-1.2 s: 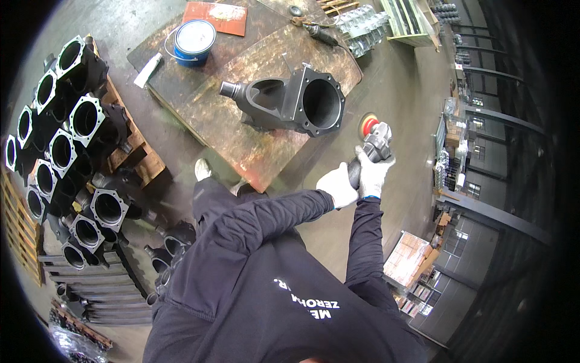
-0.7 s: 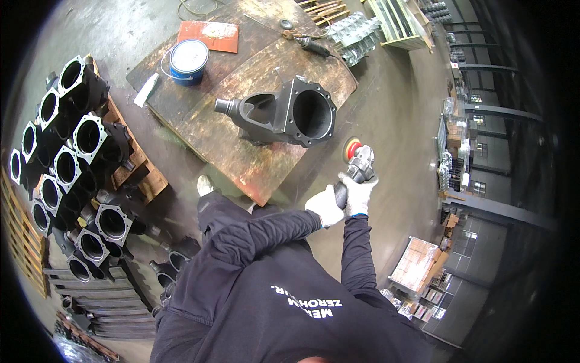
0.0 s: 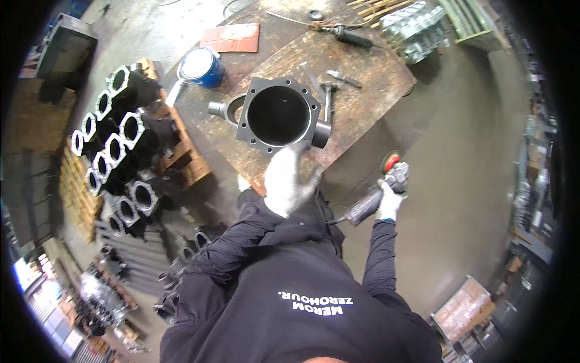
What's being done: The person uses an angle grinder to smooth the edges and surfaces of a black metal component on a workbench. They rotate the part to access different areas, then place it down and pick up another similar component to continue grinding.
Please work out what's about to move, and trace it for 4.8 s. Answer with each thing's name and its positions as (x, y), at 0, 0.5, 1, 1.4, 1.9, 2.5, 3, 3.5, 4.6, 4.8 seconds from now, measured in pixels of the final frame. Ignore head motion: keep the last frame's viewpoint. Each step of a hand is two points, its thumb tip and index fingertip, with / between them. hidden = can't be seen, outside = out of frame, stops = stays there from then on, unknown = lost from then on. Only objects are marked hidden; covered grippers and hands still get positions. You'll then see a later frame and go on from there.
angle grinder with red disc: (384, 187) (383, 191) (384, 194) (389, 195) (383, 191) (387, 156) (388, 162) (375, 188) (388, 77) (369, 73)
black flanged metal housing: (275, 114) (275, 120) (277, 119) (276, 125) (269, 144) (255, 99) (249, 97) (259, 119) stops
left hand: (318, 168)/(306, 143) (297, 136)/(276, 125) (296, 134)/(284, 127) (293, 149)/(287, 145) (298, 180)/(289, 168) (244, 72)/(227, 71) (238, 55)/(222, 49) (227, 205)/(219, 203) (275, 209)/(271, 206) (302, 200)/(296, 196)
right hand: (378, 181)/(401, 181) (377, 186)/(393, 188) (376, 189)/(390, 191) (383, 189)/(401, 192) (378, 186)/(397, 190) (379, 153)/(396, 150) (381, 158)/(400, 158) (371, 182)/(381, 180) (384, 91)/(394, 71) (369, 85)/(371, 66)

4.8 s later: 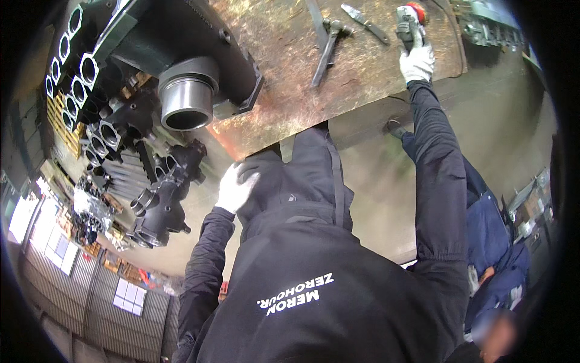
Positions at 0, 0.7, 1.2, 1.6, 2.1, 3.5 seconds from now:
angle grinder with red disc: (410, 33) (394, 35) stops
left hand: (254, 177)/(249, 167) (244, 184)/(240, 174) (205, 200)/(203, 194) (205, 201)/(204, 195) (203, 203)/(202, 196) (140, 197)/(130, 193)
right hand: (402, 45)/(417, 25) (349, 102)/(356, 91) (288, 170)/(294, 162) (279, 189)/(280, 175) (281, 182)/(285, 178) (280, 163)/(286, 154)

